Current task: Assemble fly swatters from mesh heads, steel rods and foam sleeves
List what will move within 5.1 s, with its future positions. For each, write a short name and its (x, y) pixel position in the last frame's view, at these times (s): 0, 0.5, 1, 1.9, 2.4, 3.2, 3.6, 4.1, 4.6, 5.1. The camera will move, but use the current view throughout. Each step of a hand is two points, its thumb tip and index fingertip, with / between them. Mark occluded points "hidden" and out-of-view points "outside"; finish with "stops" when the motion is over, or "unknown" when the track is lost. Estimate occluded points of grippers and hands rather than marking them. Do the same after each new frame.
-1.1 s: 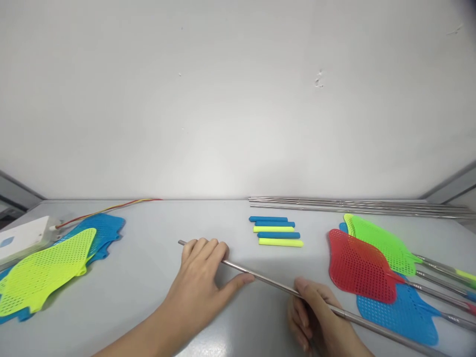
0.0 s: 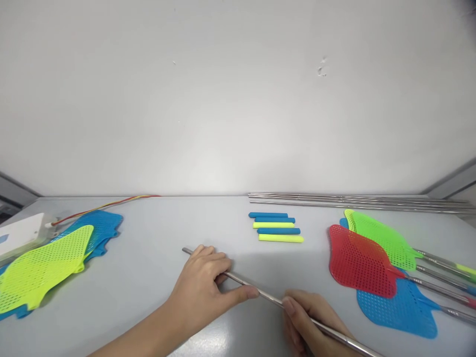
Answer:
telescopic steel rod: (283, 303) (293, 303) (301, 307) (306, 308) (313, 308) (307, 312) (324, 312) (326, 310) (325, 310) (321, 317)
left hand: (249, 289)/(219, 292) (248, 283)/(220, 290) (246, 284)/(220, 297) (251, 288)/(229, 301) (255, 296)/(232, 300) (256, 294)/(225, 303) (252, 292)/(224, 304) (247, 289)/(228, 304) (243, 289)/(232, 303) (258, 308)/(227, 305)
right hand: (280, 296)/(295, 341) (283, 291)/(297, 332) (283, 290)/(296, 331) (286, 286)/(299, 334) (288, 284)/(301, 334) (285, 289)/(296, 336) (284, 286)/(296, 333) (284, 286)/(297, 333) (283, 285)/(297, 332) (284, 292)/(296, 339)

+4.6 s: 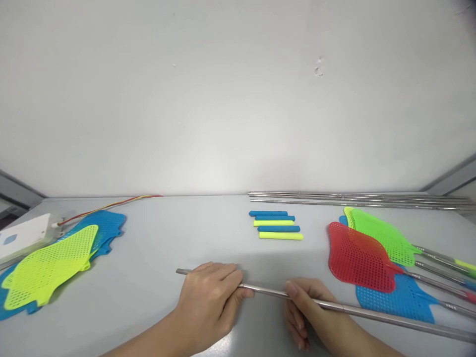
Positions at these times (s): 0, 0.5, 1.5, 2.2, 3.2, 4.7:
telescopic steel rod: (324, 304) (320, 311) (326, 296) (329, 277) (336, 276) (338, 281)
left hand: (245, 285)/(234, 298) (259, 302)/(230, 300) (249, 283)/(237, 296) (247, 267)/(227, 271) (245, 266)/(218, 274) (248, 271)/(220, 285)
right hand: (284, 281)/(297, 325) (285, 287)/(296, 331) (282, 291)/(276, 295) (290, 264)/(272, 262) (284, 278)/(274, 289) (295, 257)/(269, 260)

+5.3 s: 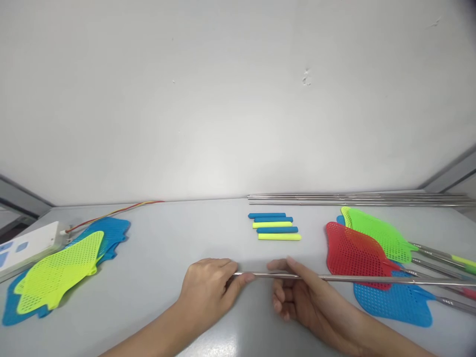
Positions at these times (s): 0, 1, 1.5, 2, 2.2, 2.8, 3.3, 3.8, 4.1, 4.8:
telescopic steel rod: (336, 279) (341, 280) (344, 313) (345, 313) (347, 316) (352, 325) (355, 329) (350, 322) (349, 320) (344, 303)
left hand: (247, 274)/(227, 289) (248, 276)/(237, 283) (255, 292)/(251, 296) (255, 292)/(247, 300) (256, 293)/(249, 301) (258, 303)/(252, 313) (262, 311)/(254, 321) (258, 297)/(244, 306) (252, 295)/(243, 308) (242, 282)/(237, 292)
right hand: (293, 257)/(270, 269) (288, 310)/(265, 315) (289, 295)/(292, 317) (293, 295)/(307, 319) (287, 295)/(305, 323) (281, 304)/(302, 327) (278, 306)/(298, 333) (281, 299)/(290, 326) (283, 300)/(289, 325) (300, 291)/(309, 317)

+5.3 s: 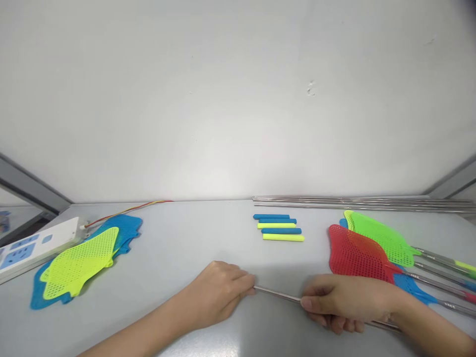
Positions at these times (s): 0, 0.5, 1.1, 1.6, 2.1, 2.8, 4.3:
telescopic steel rod: (350, 315) (352, 324) (358, 327) (355, 321) (353, 322) (353, 322) (336, 316)
left hand: (249, 290)/(245, 301) (256, 304)/(254, 315) (266, 311)/(257, 322) (258, 299)/(251, 302) (245, 301)/(244, 302) (247, 296)/(234, 300) (253, 277)/(242, 293)
right hand: (308, 303)/(325, 327) (304, 312)/(319, 335) (296, 314)/(311, 343) (292, 305)/(307, 335) (293, 304)/(317, 330) (293, 301)/(317, 330) (296, 285)/(313, 318)

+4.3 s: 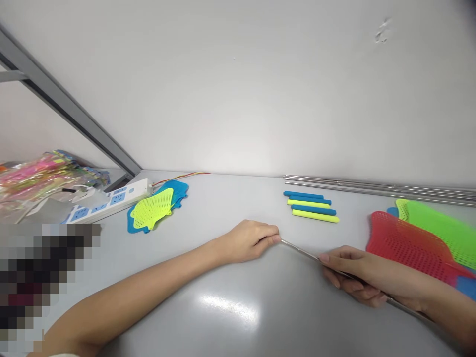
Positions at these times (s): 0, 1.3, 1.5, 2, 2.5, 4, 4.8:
telescopic steel rod: (364, 285) (383, 298) (383, 298) (383, 302) (381, 300) (392, 312) (390, 314)
left hand: (280, 239)/(268, 250) (286, 256)/(276, 267) (286, 255)/(274, 266) (289, 259)/(277, 271) (289, 255)/(275, 267) (291, 269)/(281, 277) (299, 280)/(289, 278)
right hand: (322, 253)/(337, 283) (314, 264)/(335, 293) (313, 262)/(334, 292) (311, 266)/(334, 295) (309, 262)/(331, 292) (305, 268)/(326, 299) (306, 268)/(325, 302)

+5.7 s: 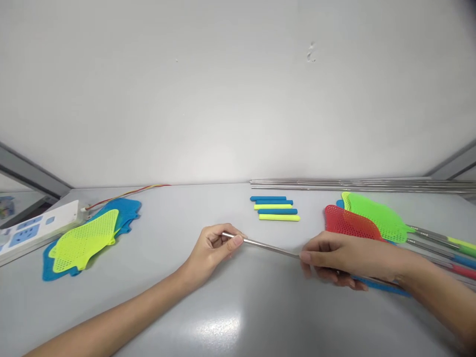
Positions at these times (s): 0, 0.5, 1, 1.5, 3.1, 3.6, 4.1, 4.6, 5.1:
telescopic steel rod: (342, 271) (355, 251) (357, 251) (349, 263) (361, 300) (366, 307) (372, 318) (370, 317) (370, 322)
left hand: (241, 237)/(242, 242) (237, 241)/(230, 258) (235, 248)/(233, 264) (248, 264)/(262, 268) unknown
right hand: (306, 255)/(310, 277) (324, 248)/(331, 270) (325, 249)/(330, 270) (318, 260)/(328, 285) (305, 318)/(323, 337) (296, 322)/(325, 330) (292, 325)/(320, 338) (289, 327)/(316, 339) (282, 330)/(303, 347)

